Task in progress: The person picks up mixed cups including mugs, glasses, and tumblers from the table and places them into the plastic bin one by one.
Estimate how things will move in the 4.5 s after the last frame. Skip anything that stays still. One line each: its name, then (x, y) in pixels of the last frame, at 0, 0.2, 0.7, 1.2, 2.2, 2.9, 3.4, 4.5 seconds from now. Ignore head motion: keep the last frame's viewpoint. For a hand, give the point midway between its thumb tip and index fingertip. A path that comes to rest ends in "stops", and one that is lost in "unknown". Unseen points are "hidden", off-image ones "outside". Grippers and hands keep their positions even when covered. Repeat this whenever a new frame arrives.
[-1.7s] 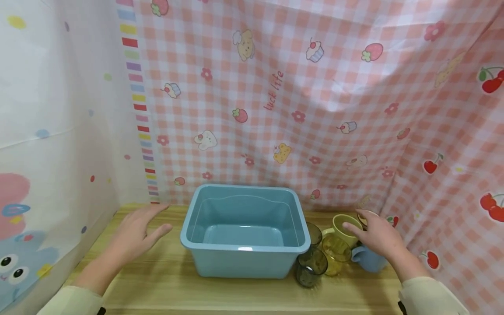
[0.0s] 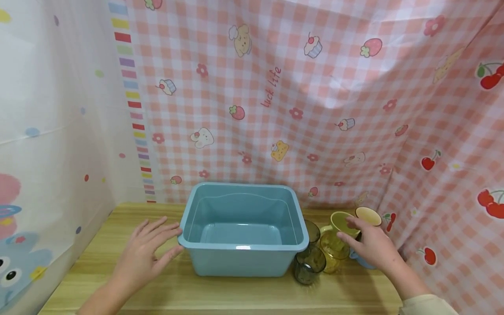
right hand: (336, 222) (333, 225) (325, 231) (313, 244) (305, 252) stops

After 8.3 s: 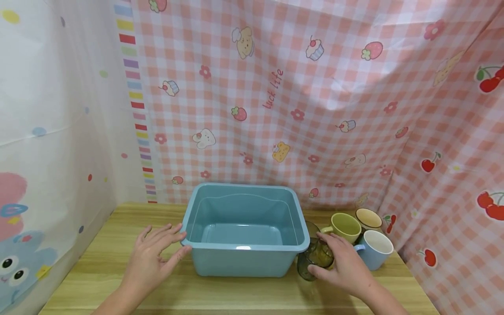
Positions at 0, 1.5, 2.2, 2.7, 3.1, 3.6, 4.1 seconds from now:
smoky gray glass tumbler: (315, 259) (322, 249) (326, 243) (329, 239) (330, 237) (331, 231) (333, 227)
right hand: (308, 245) (315, 235) (319, 230) (321, 226) (323, 225) (323, 219) (327, 214)

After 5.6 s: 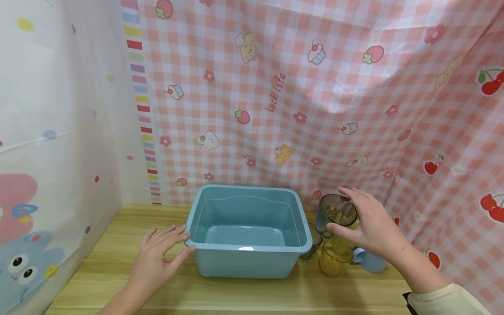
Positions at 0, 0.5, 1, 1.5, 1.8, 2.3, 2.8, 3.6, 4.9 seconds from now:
smoky gray glass tumbler: (335, 215) (332, 215) (328, 213) (322, 212) (318, 212) (314, 211) (308, 211) (296, 212) (278, 212)
right hand: (327, 204) (324, 204) (321, 202) (315, 200) (312, 200) (307, 200) (301, 200) (290, 200) (273, 198)

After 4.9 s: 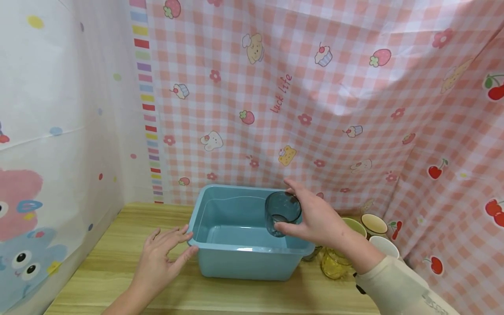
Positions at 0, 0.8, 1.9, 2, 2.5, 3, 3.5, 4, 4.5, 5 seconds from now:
smoky gray glass tumbler: (282, 214) (270, 215) (258, 219) (255, 219) (246, 220) (243, 220) (236, 221) (229, 223) (223, 226) (218, 229)
right hand: (277, 199) (266, 200) (255, 201) (253, 201) (246, 201) (242, 202) (236, 205) (229, 208) (222, 214) (217, 218)

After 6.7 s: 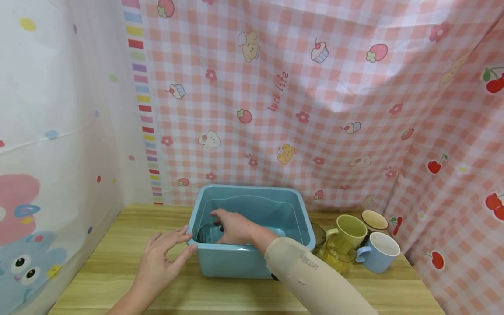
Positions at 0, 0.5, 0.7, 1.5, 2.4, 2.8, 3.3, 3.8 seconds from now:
right hand: (211, 226) (213, 229) (213, 229) (217, 228) (223, 234) (233, 232) (248, 225) (263, 220)

